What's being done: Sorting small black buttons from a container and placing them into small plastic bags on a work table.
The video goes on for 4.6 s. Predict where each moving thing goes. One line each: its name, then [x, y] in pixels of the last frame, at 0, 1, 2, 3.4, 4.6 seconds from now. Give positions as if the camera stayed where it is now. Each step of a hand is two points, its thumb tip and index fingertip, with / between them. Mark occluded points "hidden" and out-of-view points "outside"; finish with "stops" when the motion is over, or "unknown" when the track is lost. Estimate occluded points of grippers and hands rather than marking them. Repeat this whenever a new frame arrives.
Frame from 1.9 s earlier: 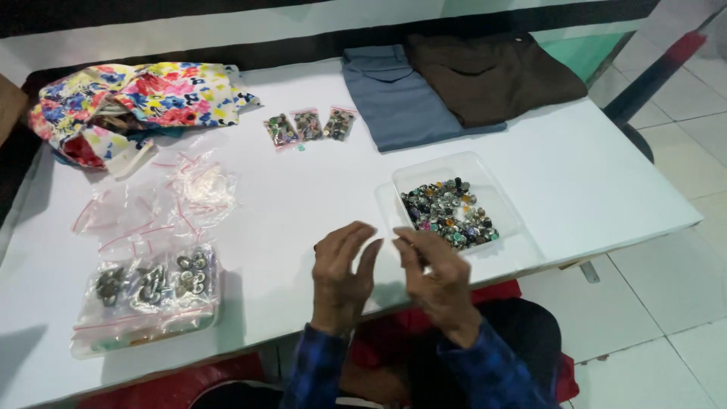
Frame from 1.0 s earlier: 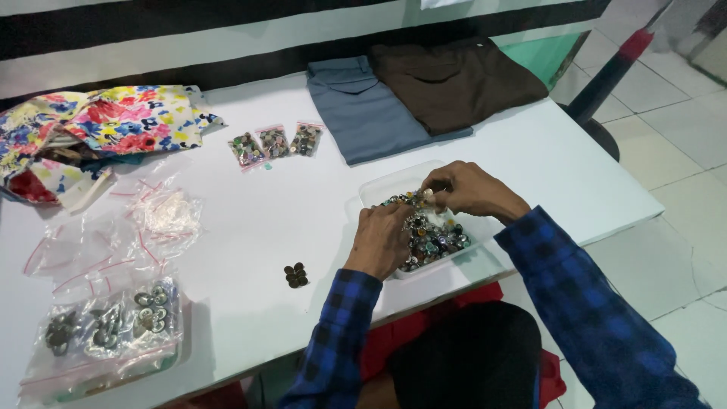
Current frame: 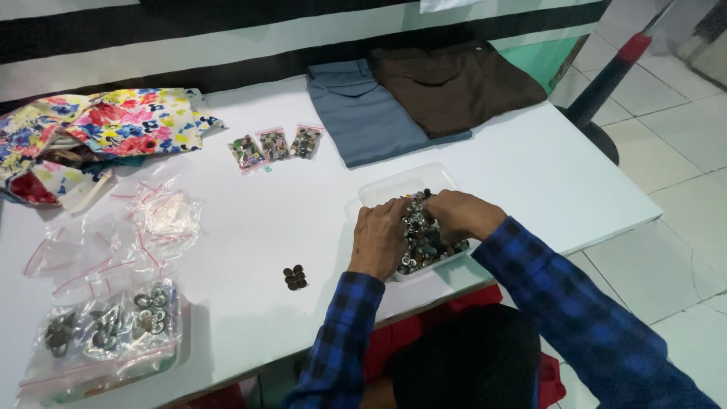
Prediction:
left hand: [401, 223]/[410, 205] [407, 230]/[412, 210] [410, 230]/[413, 218] [410, 229]/[416, 225] [289, 303]/[285, 297]
right hand: [446, 236]/[430, 225] [425, 215]/[416, 213] [425, 217]/[418, 212] [444, 218]/[439, 212] [315, 296]/[310, 292]

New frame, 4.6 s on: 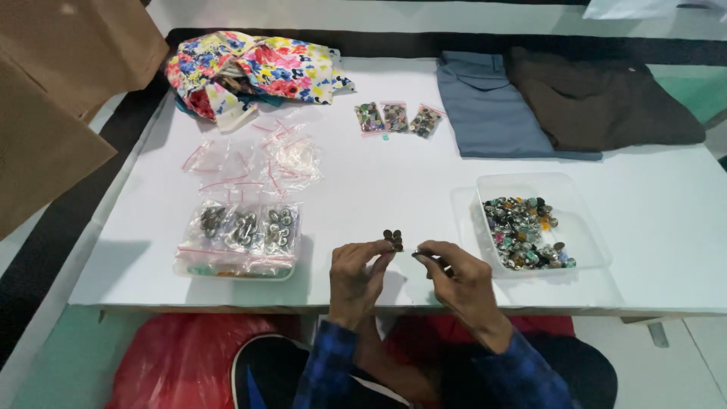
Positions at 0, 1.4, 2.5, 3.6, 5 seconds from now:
small clear zip bag: hidden hidden hidden [317, 172] [380, 189]
left hand: [392, 255]/[392, 248] [389, 263]/[387, 250] [345, 233]/[343, 222] [338, 221]/[334, 206] [383, 192]/[358, 184]
right hand: [421, 256]/[419, 250] [402, 254]/[406, 235] [300, 171]/[300, 157] [326, 178]/[333, 150] [401, 189]/[399, 186]

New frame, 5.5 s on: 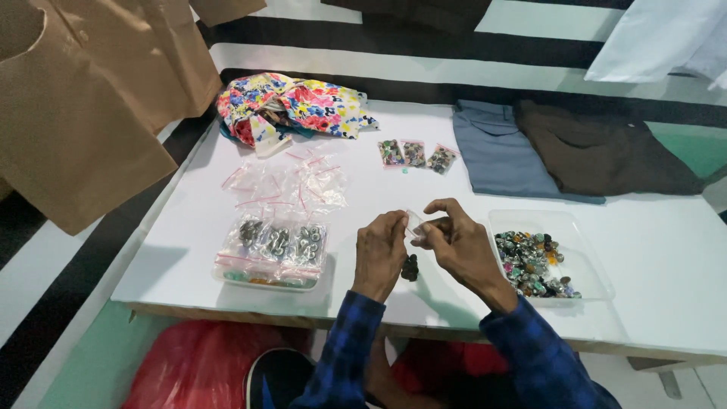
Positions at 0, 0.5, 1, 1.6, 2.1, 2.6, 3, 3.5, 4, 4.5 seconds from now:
small clear zip bag: [413, 227] [420, 230] [420, 233] [416, 240] [423, 251] [417, 263] [413, 266] [384, 263] [378, 259] [387, 259]
bunch of small black buttons: [410, 268] [410, 268] [410, 268] [410, 268] [410, 268] [409, 267] [408, 265] [406, 264] [407, 264] [396, 256]
left hand: [403, 218]/[408, 217] [423, 226]/[415, 229] [409, 241]/[415, 234] [407, 237]/[411, 220] [415, 260]/[425, 246] [411, 272]/[411, 267] [407, 273]/[400, 271] [372, 269]/[369, 265] [367, 263]/[365, 261] [380, 265]/[375, 262]
right hand: [425, 229]/[421, 211] [439, 239]/[423, 236] [428, 238]/[429, 218] [435, 241]/[419, 238] [439, 247]/[425, 245] [438, 270]/[425, 266] [431, 270]/[415, 268] [413, 279]/[403, 272] [410, 278]/[407, 277] [403, 263]/[395, 252]

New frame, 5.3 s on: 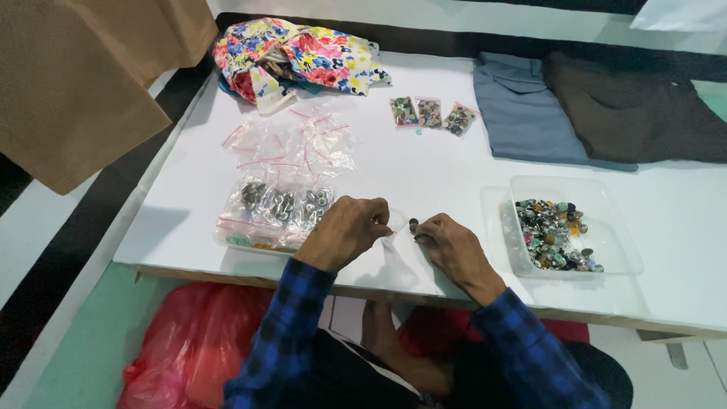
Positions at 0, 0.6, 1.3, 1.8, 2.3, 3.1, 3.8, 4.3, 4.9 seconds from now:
small clear zip bag: [396, 224] [406, 226] [403, 222] [406, 222] [404, 221] [401, 222] [410, 231] [416, 226] [396, 208]
bunch of small black buttons: [415, 227] [415, 228] [415, 225] [411, 228] [410, 228] [409, 237] [408, 245] [413, 247] [409, 207]
left hand: [385, 229]/[383, 227] [393, 231]/[392, 225] [387, 229]/[384, 224] [389, 228]/[383, 224] [387, 227]/[382, 223] [390, 228]/[387, 223] [419, 228]/[403, 191] [412, 216]/[403, 217] [370, 197]/[370, 209]
right hand: [425, 239]/[418, 236] [420, 218]/[406, 210] [427, 231]/[422, 220] [434, 215]/[433, 203] [422, 207]/[415, 201] [406, 217]/[396, 211] [420, 231]/[413, 181] [416, 241]/[408, 223] [415, 213]/[412, 201]

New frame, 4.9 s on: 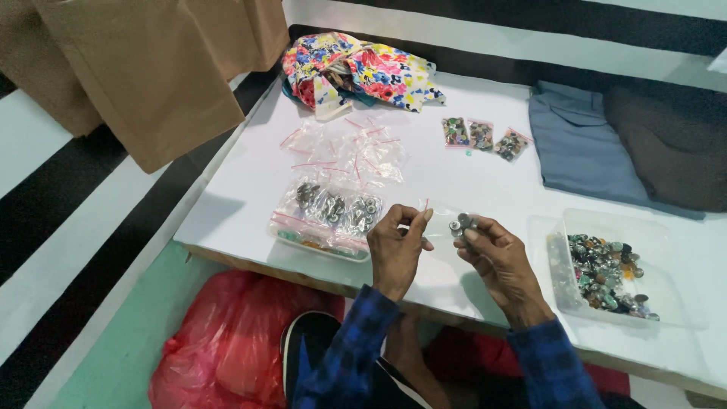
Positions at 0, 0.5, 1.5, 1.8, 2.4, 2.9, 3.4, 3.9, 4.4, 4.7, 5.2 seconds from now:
small clear zip bag: [446, 224] [452, 226] [354, 212] [344, 210] stops
bunch of small black buttons: [462, 225] [470, 222] [356, 201] [344, 201] hidden hidden [346, 202] stops
left hand: [427, 210]/[425, 221] [438, 226]/[429, 231] [344, 223]/[324, 213] [337, 217]/[318, 211] [336, 228]/[323, 209] [341, 225]/[325, 206] [344, 231]/[322, 205] [487, 258]/[483, 248] [589, 272]/[614, 260] [572, 270]/[584, 253] [574, 274]/[590, 270]
right hand: [467, 232]/[464, 219] [469, 223]/[470, 201] [350, 182]/[352, 176] [350, 186]/[353, 170] [341, 217]/[336, 190] [345, 213]/[342, 188] [357, 208]/[354, 183] [515, 201]/[510, 198] [640, 271]/[623, 267] [625, 271]/[613, 255] [621, 289]/[608, 280]

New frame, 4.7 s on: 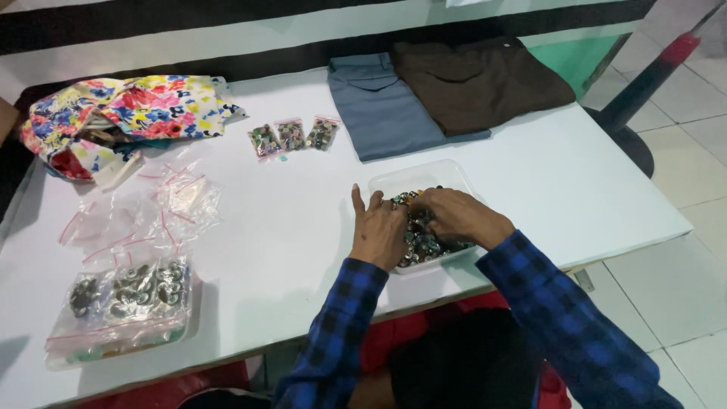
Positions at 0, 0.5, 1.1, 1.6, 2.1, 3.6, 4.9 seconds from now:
small dark round button: hidden hidden hidden hidden [402, 219] hidden [285, 282]
small dark round button: hidden hidden hidden hidden [407, 215] [299, 275] [299, 275]
left hand: [395, 237]/[400, 217] [396, 242]/[409, 230] [416, 237]/[421, 226] [415, 237]/[416, 231] [399, 225]/[397, 221] [321, 260]/[317, 247] [408, 235]/[406, 239]
right hand: [426, 223]/[416, 211] [431, 239]/[423, 234] [428, 225]/[420, 231] [433, 230]/[423, 222] [413, 216]/[406, 208] [367, 258]/[366, 254] [432, 244]/[433, 241]

